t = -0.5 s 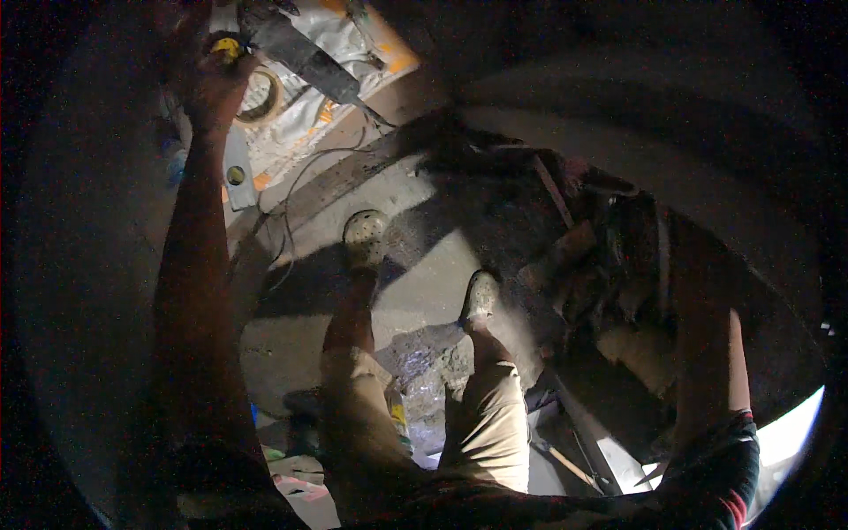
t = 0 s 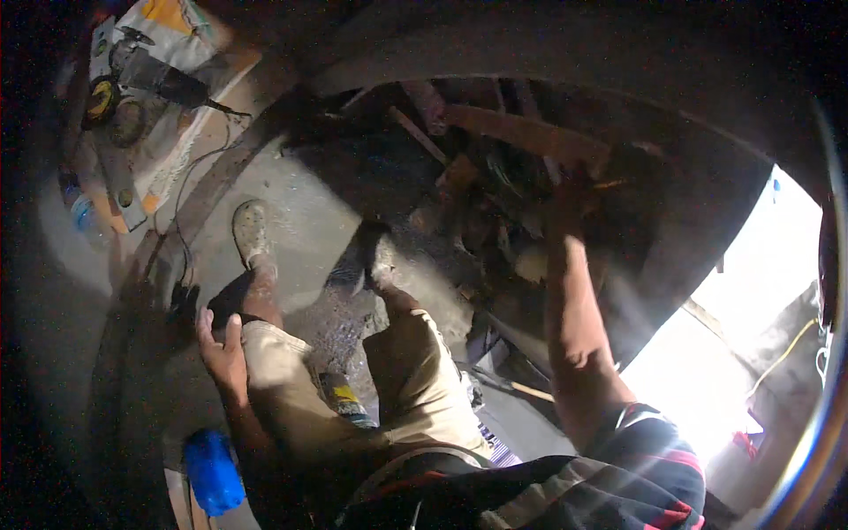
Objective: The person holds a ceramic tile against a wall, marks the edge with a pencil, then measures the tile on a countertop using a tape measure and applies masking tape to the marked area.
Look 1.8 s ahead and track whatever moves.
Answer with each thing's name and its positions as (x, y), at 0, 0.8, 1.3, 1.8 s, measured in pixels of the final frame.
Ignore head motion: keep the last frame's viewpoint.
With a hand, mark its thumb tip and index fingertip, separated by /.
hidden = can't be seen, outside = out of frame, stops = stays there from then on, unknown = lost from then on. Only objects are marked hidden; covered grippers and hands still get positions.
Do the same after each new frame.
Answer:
long wood-grain ceramic tile strip: (526, 135) (602, 391) (650, 407) (647, 371)
yellow pencil: (608, 184) (637, 420) (597, 420) (611, 424)
left hand: (228, 313)/(201, 302) (550, 404)/(551, 389) (665, 411)/(661, 396) (676, 345)/(670, 329)
right hand: (567, 204)/(574, 196) (624, 409)/(629, 395) (600, 418)/(592, 409) (613, 419)/(609, 413)

